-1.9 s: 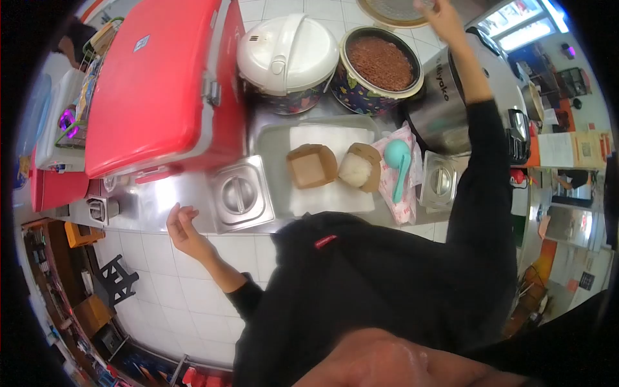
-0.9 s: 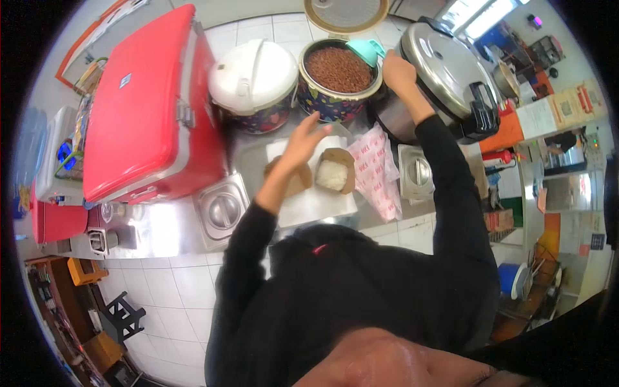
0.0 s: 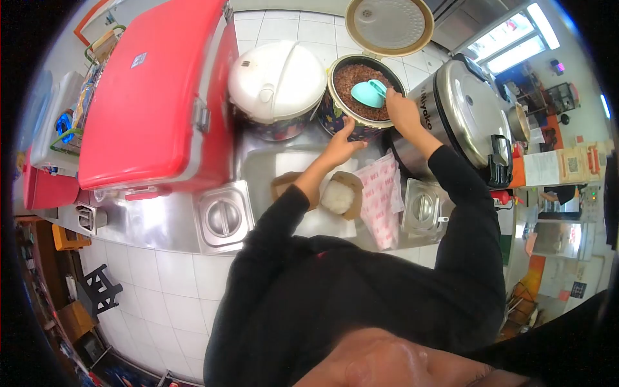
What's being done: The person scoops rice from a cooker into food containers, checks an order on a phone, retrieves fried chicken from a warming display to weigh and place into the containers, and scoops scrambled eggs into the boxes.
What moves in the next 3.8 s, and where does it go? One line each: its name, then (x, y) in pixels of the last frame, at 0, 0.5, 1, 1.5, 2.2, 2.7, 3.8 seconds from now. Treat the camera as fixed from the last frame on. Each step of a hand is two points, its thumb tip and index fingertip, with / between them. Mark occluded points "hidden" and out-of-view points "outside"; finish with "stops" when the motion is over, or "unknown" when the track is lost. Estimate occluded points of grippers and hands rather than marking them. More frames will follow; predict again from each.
teal rice scoop: (371, 93) (382, 82) (375, 77) (375, 72) (378, 89) (374, 90) (387, 87)
right hand: (391, 100)/(393, 97) (400, 94)/(407, 94) (395, 82)/(398, 82) (399, 79)/(401, 75) (389, 100)/(398, 105) (381, 102)/(398, 108) (390, 98)/(397, 107)

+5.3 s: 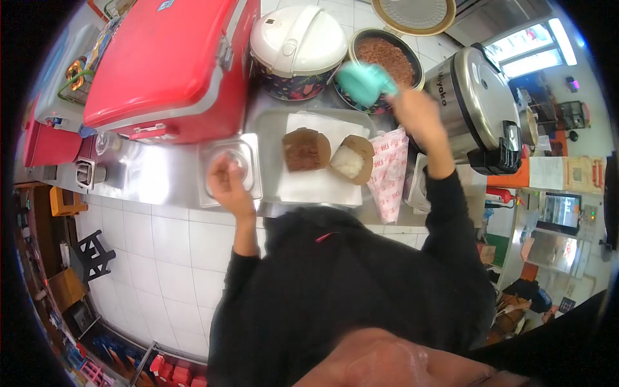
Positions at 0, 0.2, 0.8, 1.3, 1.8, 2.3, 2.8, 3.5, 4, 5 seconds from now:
teal rice scoop: (366, 83) (404, 50) (405, 60) (406, 61) (312, 142) (322, 133) (330, 140) (358, 135) (396, 144) (389, 150)
left hand: (231, 164)/(223, 156) (232, 166)/(223, 157) (236, 156)/(228, 148) (237, 157)/(229, 149) (237, 158)/(229, 151) (247, 169)/(244, 161) (314, 148)/(315, 149) (310, 149)/(314, 141) (298, 144)/(299, 137) (305, 197)/(286, 190)
right hand: (389, 99)/(398, 98) (419, 61)/(423, 64) (412, 70)/(421, 81) (413, 74)/(416, 85) (339, 149)/(342, 139) (341, 154)/(340, 148) (350, 165)/(350, 157) (377, 162)/(376, 156) (396, 174)/(407, 159) (452, 10)/(466, 11)

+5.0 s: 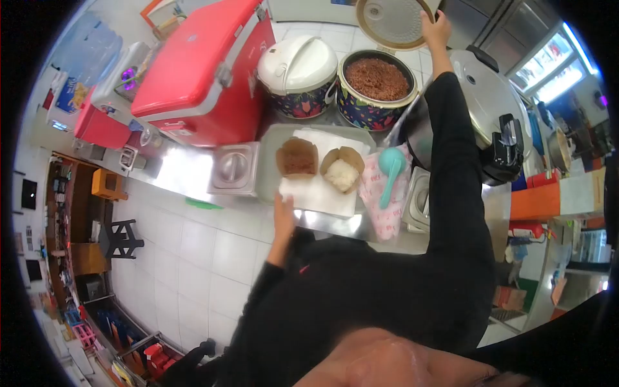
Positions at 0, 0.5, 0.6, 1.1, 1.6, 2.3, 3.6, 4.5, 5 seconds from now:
rice cooker lid: (395, 19) (392, 31) (382, 58) (372, 84) hidden hidden hidden hidden hidden
paper box for red rice: (297, 159) (297, 159) (297, 159) (300, 163) (197, 319) (147, 354) outside outside outside
paper box with white rice: (341, 170) (341, 170) (341, 170) (341, 172) (224, 276) (138, 294) outside outside outside
left hand: (290, 197)/(278, 191) (290, 217)/(287, 213) (293, 201)/(293, 202) (310, 180)/(296, 172) (204, 332)/(205, 322) (154, 361)/(153, 356) outside outside outside
right hand: (420, 12)/(438, 10) (431, 11)/(432, 19) (417, 33)/(417, 35) (353, 160)/(350, 152) (219, 262)/(215, 255) (129, 284)/(130, 282) outside stops

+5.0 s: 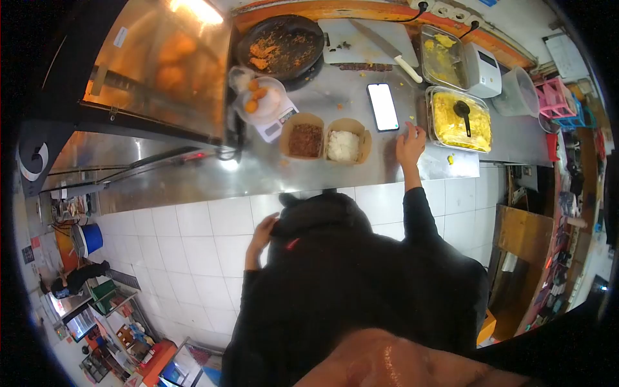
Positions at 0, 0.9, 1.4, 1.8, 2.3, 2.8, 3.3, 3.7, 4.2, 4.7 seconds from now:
smartphone: (383, 106) (383, 106) (384, 103) (414, 190) (483, 277) (525, 299) (556, 272) (549, 270) (560, 254) (558, 251)
left hand: (274, 220)/(279, 215) (270, 255)/(272, 254) (270, 235)/(269, 233) (358, 198)/(368, 173) (493, 270)/(503, 252) (534, 311)/(540, 295) (568, 275)/(567, 270) (559, 269)/(555, 267) (524, 235)/(520, 232) (523, 245)/(522, 242)
right hand: (401, 136)/(408, 122) (389, 127)/(403, 110) (379, 126)/(402, 103) (391, 226)/(445, 209) (466, 300)/(499, 300) (514, 316)/(526, 311) (555, 282)/(555, 281) (551, 272)/(551, 273) (560, 252)/(561, 260) (558, 252)/(557, 254)

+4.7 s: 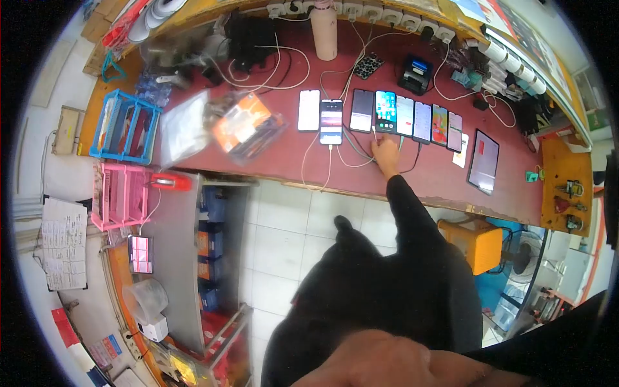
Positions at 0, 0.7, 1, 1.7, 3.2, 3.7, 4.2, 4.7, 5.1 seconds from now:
left hand: (306, 284)/(304, 279) (320, 319)/(319, 315) (331, 343)/(330, 339) (331, 344)/(329, 340) (293, 383)/(292, 381) outside outside outside outside
right hand: (376, 140)/(382, 140) (277, 229)/(275, 215) (254, 371)/(244, 375) (322, 296)/(319, 290) (251, 335)/(250, 330) outside outside outside outside

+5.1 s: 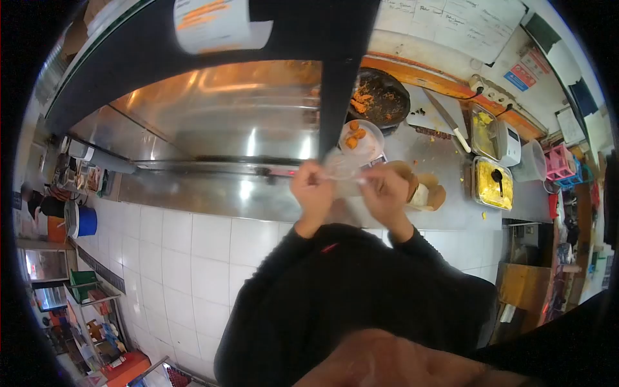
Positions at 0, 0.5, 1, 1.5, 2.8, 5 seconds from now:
fried chicken pieces: (355, 134) (355, 134) (355, 134) (355, 134) (372, 128) hidden
left hand: (331, 167)/(321, 171) (282, 193)/(280, 177) (201, 199)/(226, 161) (376, 156)/(370, 134) (364, 122)/(371, 122) unknown
right hand: (360, 177)/(363, 176) (279, 204)/(279, 205) (251, 240)/(245, 237) (374, 214)/(377, 210) (562, 116)/(556, 110) unknown

